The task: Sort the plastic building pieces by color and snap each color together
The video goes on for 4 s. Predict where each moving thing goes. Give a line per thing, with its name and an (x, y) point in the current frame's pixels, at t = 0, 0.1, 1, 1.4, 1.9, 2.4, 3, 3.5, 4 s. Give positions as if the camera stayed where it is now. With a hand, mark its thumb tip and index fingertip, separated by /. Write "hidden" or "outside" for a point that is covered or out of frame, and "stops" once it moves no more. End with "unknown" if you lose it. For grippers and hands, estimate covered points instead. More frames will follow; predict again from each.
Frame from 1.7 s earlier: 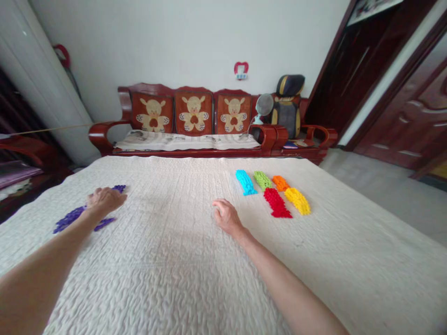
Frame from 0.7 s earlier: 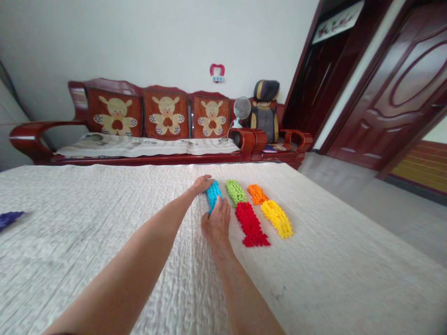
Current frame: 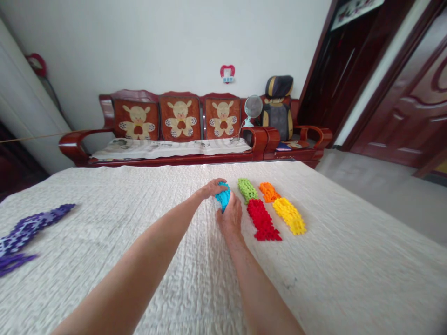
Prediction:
stack of light blue building pieces: (223, 196) (223, 197) outside outside outside outside (9, 234) stops
left hand: (228, 188)/(228, 183) (224, 189)/(224, 183) outside/(1, 226) outside outside outside (38, 241)/(43, 227) (144, 227)/(152, 217) unknown
right hand: (223, 210)/(231, 192) (223, 209)/(230, 192) outside/(23, 249) outside/(20, 219) (36, 200)/(58, 184) (93, 235)/(91, 228) (187, 252)/(180, 240) (254, 231)/(266, 212) (255, 230)/(270, 214)

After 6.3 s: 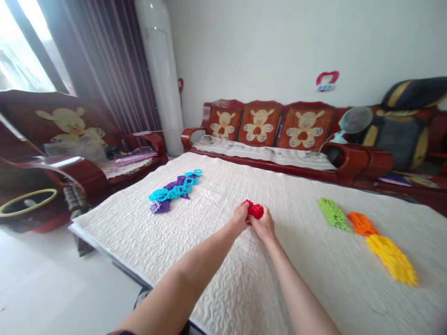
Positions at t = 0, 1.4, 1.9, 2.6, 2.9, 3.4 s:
stack of red building pieces: (255, 210) hidden (187, 176) stops
right hand: (250, 214)/(258, 205) (209, 206)/(208, 203) (211, 207)/(208, 205) (317, 233)/(319, 221) (332, 227)/(346, 217) (332, 228)/(348, 219)

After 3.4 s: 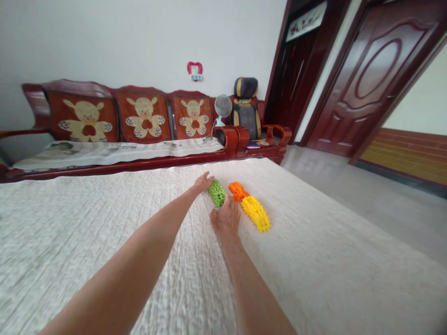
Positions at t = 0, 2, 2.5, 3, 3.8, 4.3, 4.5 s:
stack of green building pieces: (217, 194) outside outside stops
left hand: (207, 169)/(208, 169) outside outside outside (232, 200)/(235, 200) (239, 182)/(233, 179) (244, 187)/(241, 183)

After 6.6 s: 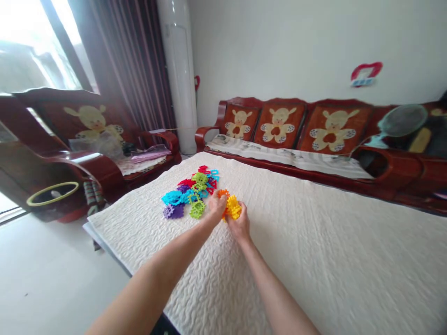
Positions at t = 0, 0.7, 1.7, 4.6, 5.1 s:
stack of yellow and orange building pieces: (230, 204) (193, 195) (191, 190) hidden hidden
left hand: (224, 196)/(222, 191) (194, 178)/(194, 178) (208, 200)/(209, 194) (217, 171)/(215, 171) (217, 175)/(217, 174)
right hand: (225, 212)/(237, 202) (202, 198)/(207, 186) (336, 260)/(340, 256) (221, 185)/(223, 183) (226, 182)/(230, 178)

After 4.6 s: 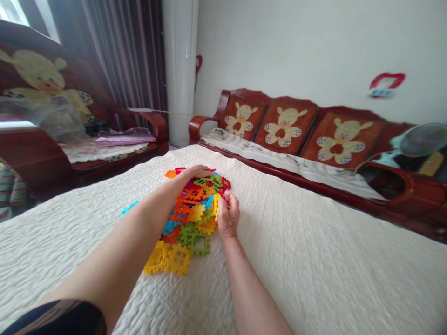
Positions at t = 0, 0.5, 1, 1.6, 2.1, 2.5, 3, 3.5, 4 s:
pile of mixed-color building pieces: (192, 216) (188, 216) (187, 215) (196, 222) (219, 241) (217, 256) (224, 235) (237, 240) (257, 263)
left hand: (215, 173)/(212, 172) (216, 180)/(217, 178) (194, 173)/(193, 176) (218, 190)/(218, 190) (263, 215)/(263, 210) (176, 187)/(179, 185) (166, 201)/(167, 196) (212, 209)/(210, 200) (291, 239)/(287, 230)
right hand: (223, 197)/(225, 192) (232, 194)/(236, 186) (224, 193)/(229, 184) (232, 212)/(229, 199) (281, 242)/(273, 225) (227, 274)/(224, 249) (163, 275)/(175, 240) (232, 261)/(225, 241) (325, 288)/(311, 257)

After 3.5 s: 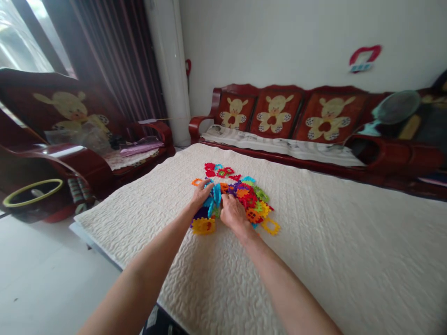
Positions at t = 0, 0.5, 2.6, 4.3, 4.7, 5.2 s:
pile of mixed-color building pieces: (230, 199) (242, 209) (268, 224) (278, 225) stops
left hand: (213, 184)/(211, 180) (261, 192)/(261, 189) (284, 187)/(283, 186) (252, 203)/(250, 196) (257, 191)/(258, 190) (205, 177)/(204, 178)
right hand: (227, 208)/(223, 200) (280, 214)/(274, 201) (289, 209)/(294, 200) (281, 235)/(278, 214) (312, 224)/(314, 213) (305, 223)/(305, 217)

